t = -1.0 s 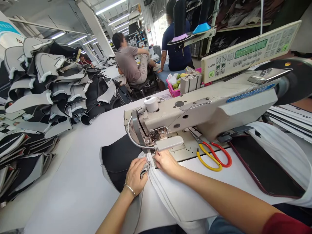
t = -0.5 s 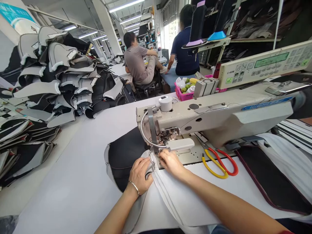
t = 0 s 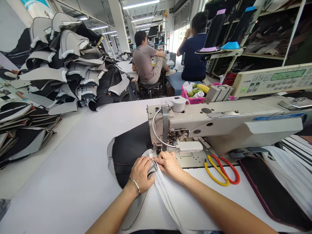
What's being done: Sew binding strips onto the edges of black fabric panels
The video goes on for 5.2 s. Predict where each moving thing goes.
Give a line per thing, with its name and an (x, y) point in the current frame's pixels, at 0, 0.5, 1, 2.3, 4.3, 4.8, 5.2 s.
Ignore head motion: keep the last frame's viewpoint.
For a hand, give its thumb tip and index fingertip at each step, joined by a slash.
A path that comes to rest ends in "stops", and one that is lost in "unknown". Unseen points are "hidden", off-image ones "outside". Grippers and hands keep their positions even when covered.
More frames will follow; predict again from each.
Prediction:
black and grey fabric panel: (131, 156) (130, 155) (131, 153) (136, 150) (141, 151) stops
long white binding tape: (168, 198) (166, 189) (166, 194) (175, 192) (169, 201) (162, 194) (176, 203)
red and yellow scissors: (217, 165) (217, 165) (217, 165) (217, 165) (208, 178) (181, 164) (205, 173)
left hand: (151, 173)/(154, 163) (150, 173)/(153, 159) (151, 168)/(154, 156) (158, 163)/(163, 156) (162, 163)/(163, 165) (160, 161)/(161, 162) (185, 184)/(185, 185)

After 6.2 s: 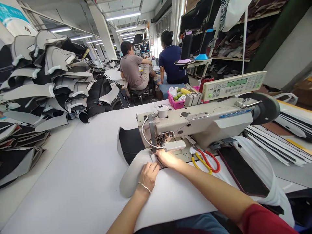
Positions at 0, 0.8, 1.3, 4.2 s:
black and grey fabric panel: (135, 158) (134, 156) (135, 156) (113, 177)
left hand: (157, 170)/(162, 165) (151, 167)/(157, 166) (154, 169)/(159, 168) outside
right hand: (159, 157)/(154, 156) (160, 163)/(158, 163) (160, 165)/(159, 168) (125, 181)/(115, 174)

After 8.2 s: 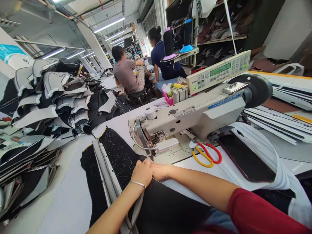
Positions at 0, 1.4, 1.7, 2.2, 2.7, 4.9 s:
black and grey fabric panel: (166, 207) (164, 203) (165, 203) (164, 197) (169, 195) hidden
black panel with squiggle stitching: (110, 172) (113, 167) (113, 167) (113, 165) (114, 165) hidden
left hand: (146, 168)/(149, 167) (146, 164)/(153, 159) (146, 164)/(151, 159) (147, 162)/(153, 158) (149, 160)/(155, 157) unknown
right hand: (149, 178)/(150, 180) (153, 178)/(156, 180) (154, 178)/(156, 180) (156, 174)/(158, 176) (159, 171)/(161, 173) (302, 119)/(308, 119)

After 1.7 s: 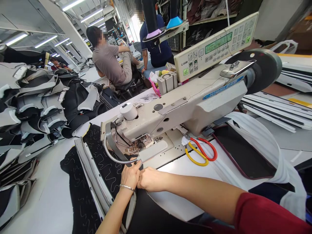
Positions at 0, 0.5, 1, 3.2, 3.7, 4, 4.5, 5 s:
black and grey fabric panel: (156, 215) (155, 208) (161, 204) hidden hidden (151, 179) outside outside
black panel with squiggle stitching: (94, 179) (94, 176) (95, 176) hidden hidden (89, 156) (99, 179) (99, 179)
stiff white strip with black edge: hidden hidden hidden hidden hidden hidden (174, 190) (192, 203)
right hand: (143, 185)/(145, 187) (145, 180)/(148, 182) (148, 177)/(151, 179) (303, 104)/(309, 103) outside unknown

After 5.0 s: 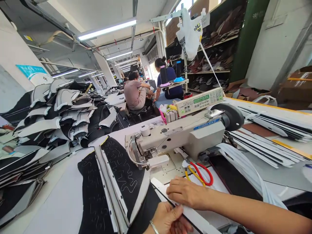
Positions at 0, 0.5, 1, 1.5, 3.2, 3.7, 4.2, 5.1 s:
black and grey fabric panel: (146, 215) (148, 218) outside outside outside outside outside outside
stiff white strip with black edge: (185, 209) (197, 207) (172, 191) (154, 180) (155, 179) (152, 181) stops
left hand: (179, 202)/(186, 228) (188, 223)/(177, 216) (164, 190)/(159, 203) (153, 195)/(153, 200) (150, 192)/(150, 196) (149, 191)/(151, 197) unknown
right hand: (172, 200)/(168, 200) (171, 192)/(173, 194) unknown

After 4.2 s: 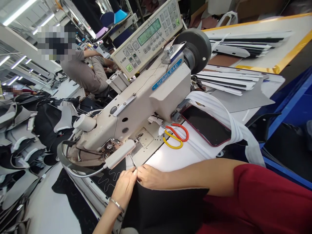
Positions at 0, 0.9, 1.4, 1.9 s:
black and grey fabric panel: (163, 209) (159, 202) stops

